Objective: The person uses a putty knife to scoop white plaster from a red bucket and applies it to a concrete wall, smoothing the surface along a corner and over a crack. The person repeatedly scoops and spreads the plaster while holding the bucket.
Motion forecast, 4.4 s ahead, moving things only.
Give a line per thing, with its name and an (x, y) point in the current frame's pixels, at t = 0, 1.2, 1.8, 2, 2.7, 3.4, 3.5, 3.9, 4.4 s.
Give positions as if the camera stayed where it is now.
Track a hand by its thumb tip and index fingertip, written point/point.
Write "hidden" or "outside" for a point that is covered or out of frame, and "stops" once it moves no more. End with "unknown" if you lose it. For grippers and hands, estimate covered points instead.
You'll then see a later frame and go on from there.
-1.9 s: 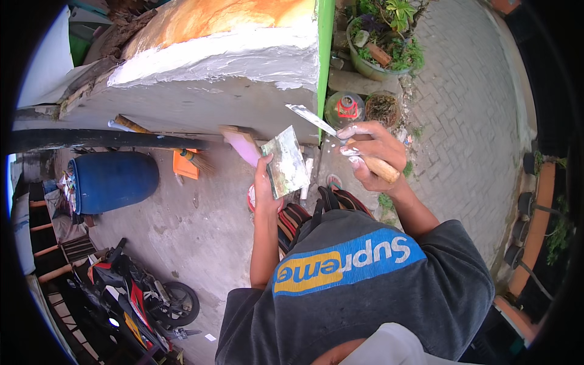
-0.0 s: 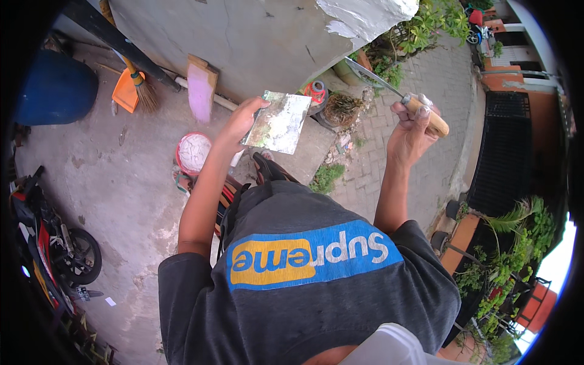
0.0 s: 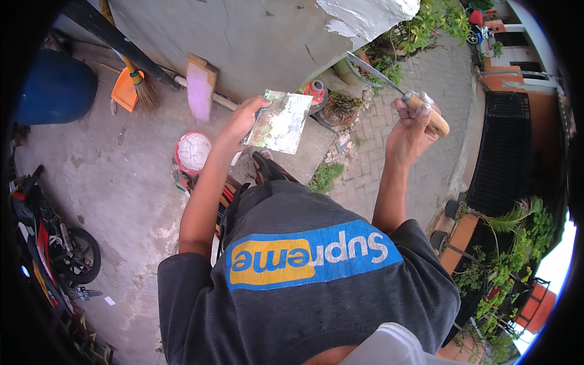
putty knife with wooden handle: (403, 93) (391, 84) (391, 79) (397, 73) (392, 76) (394, 77) (401, 79) (375, 70) (390, 51)
plaster-stained rectangular metal scraper plate: (278, 121) (281, 130) (282, 132) (283, 132) (284, 132) (281, 132) (281, 132) (283, 131) (287, 130)
left hand: (265, 100)/(271, 102) (268, 110)/(274, 110) (272, 112)/(277, 113) stops
right hand: (422, 106)/(419, 96) (406, 102)/(408, 94) (402, 97)/(409, 88) (412, 92)/(415, 82) (406, 90)/(410, 84) (409, 91)/(411, 84) (416, 95)/(416, 87) (379, 78)/(391, 70) (391, 51)/(403, 46)

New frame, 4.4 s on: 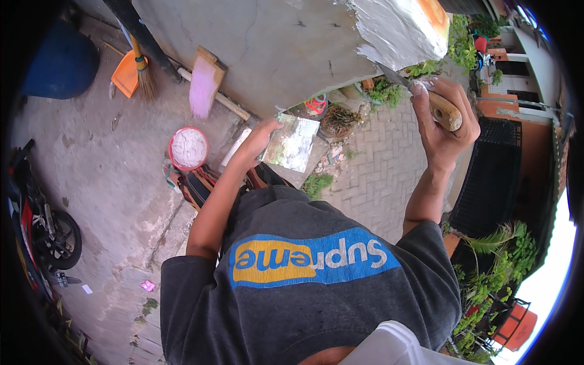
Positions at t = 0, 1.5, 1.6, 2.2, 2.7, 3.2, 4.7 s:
putty knife with wooden handle: (415, 89) (448, 85) (459, 87) (429, 78) (483, 84) (434, 65) (456, 66)
right hand: (416, 89)/(428, 86) (455, 82)/(464, 89) (469, 84)/(474, 89) (433, 76)/(443, 81) (502, 83)/(500, 84) (442, 57)/(449, 62) (477, 51)/(477, 52)

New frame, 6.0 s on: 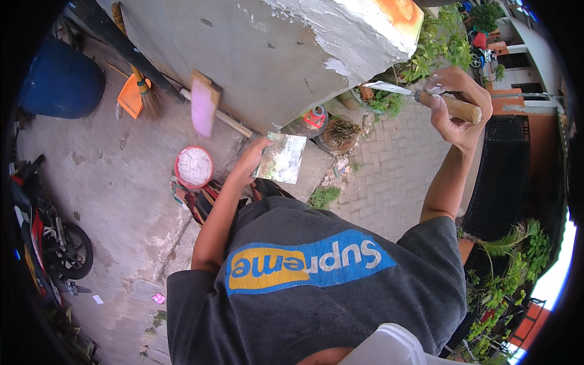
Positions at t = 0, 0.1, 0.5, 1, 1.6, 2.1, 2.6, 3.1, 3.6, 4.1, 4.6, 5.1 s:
putty knife with wooden handle: (418, 95) (418, 95) (407, 80) (439, 63) (450, 88) (392, 100) (406, 88) (444, 68) (421, 88) (470, 64) (434, 56) (442, 33)
right hand: (433, 100)/(437, 87) (431, 98)/(434, 85) (415, 83)/(415, 64) (458, 61)/(454, 49) (472, 82)/(474, 70) (396, 100)/(402, 91) (411, 78)/(420, 75) (466, 49)/(461, 46) (432, 77)/(443, 76) (497, 50)/(498, 49) (453, 30)/(457, 29) (474, 8)/(469, 5)

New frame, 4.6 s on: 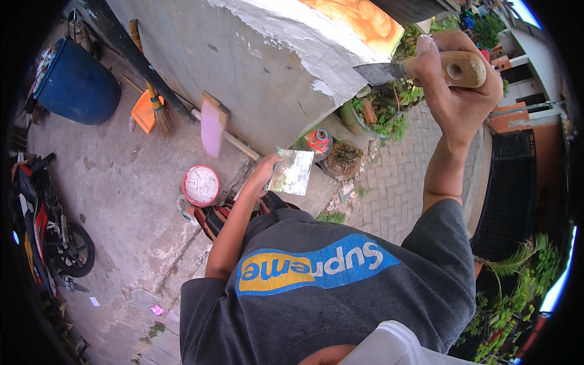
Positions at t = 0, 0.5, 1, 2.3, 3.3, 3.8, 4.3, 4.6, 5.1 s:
putty knife with wooden handle: (411, 68) (419, 47) (426, 44) (397, 30) (419, 31) (412, 34) (422, 38) (416, 36) (453, 54)
right hand: (424, 42)/(430, 41) (443, 18)/(441, 17) (454, 15)/(445, 10) outside/(413, 26) (454, 0)/(441, 16) outside/(429, 18) (452, 8)/(437, 25) (449, 8)/(433, 26) (493, 50)/(473, 43)

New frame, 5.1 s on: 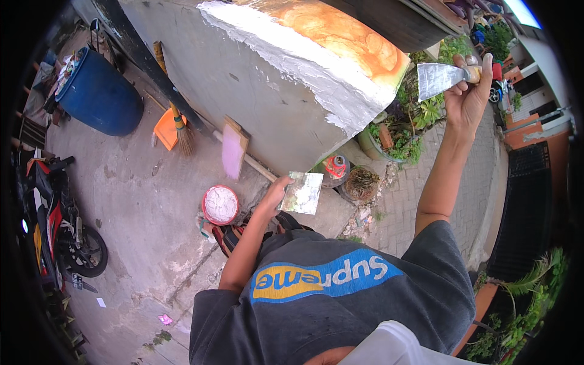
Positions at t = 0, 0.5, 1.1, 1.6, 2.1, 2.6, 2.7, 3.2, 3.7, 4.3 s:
putty knife with wooden handle: (454, 75) (266, 167) (150, 171) (171, 224) (179, 268) (183, 245) (181, 243) (181, 235) (159, 226) (172, 256)
plaster-stained rectangular metal scraper plate: (301, 193) (238, 188) (144, 178) (132, 190) (126, 219) (141, 196) (138, 185) (127, 153) (123, 162) (128, 166)
left hand: (290, 179)/(296, 181) (220, 177)/(235, 173) (137, 164)/(148, 161) (129, 174)/(140, 177) (125, 207)/(137, 214) (133, 186)/(141, 188) (130, 176)/(138, 177) (120, 153)/(127, 152) (117, 155)/(125, 159) (120, 161)/(129, 160)
right hand: (491, 65)/(472, 61) (298, 155)/(287, 160) (167, 166)/(167, 169) (185, 229)/(183, 230) (191, 284)/(191, 279) (182, 258)/(183, 254) (180, 249)/(181, 247) (173, 240)/(179, 247) (153, 229)/(161, 236) (168, 247)/(166, 255)

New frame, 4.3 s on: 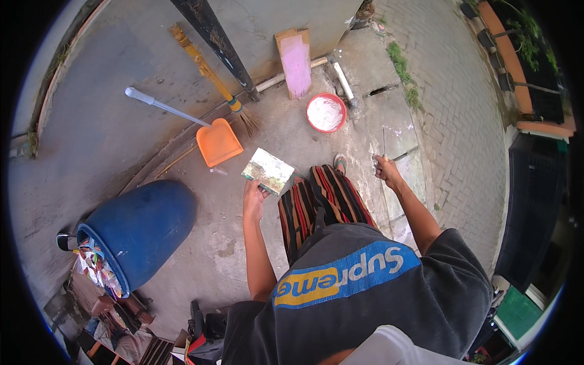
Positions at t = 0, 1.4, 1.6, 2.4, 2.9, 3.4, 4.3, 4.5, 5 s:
putty knife with wooden handle: (384, 153) (358, 123) (361, 118) (197, 113) (136, 136) (128, 135) (163, 154) (165, 152) (161, 157)
plaster-stained rectangular metal scraper plate: (268, 171) (293, 190) (279, 174) hidden hidden hidden hidden hidden hidden
red bucket of white plaster: (326, 113) (333, 116) (332, 129) (167, 183) (134, 186) (120, 174) (129, 182) (130, 180) (129, 186)
left hand: (259, 180)/(259, 170) (300, 195)/(293, 194) (286, 178)/(282, 179) (172, 229)/(171, 211) (151, 225)/(152, 212) (134, 214)/(136, 202) (141, 218)/(145, 207) (143, 216)/(146, 204) (142, 220)/(145, 209)
right hand: (373, 155)/(379, 162) (352, 131)/(354, 131) (355, 130)/(362, 132) (197, 130)/(210, 131) (139, 134)/(137, 127) (128, 134)/(126, 127) (92, 37)/(90, 31) (91, 38)/(94, 27) (89, 38)/(95, 26)

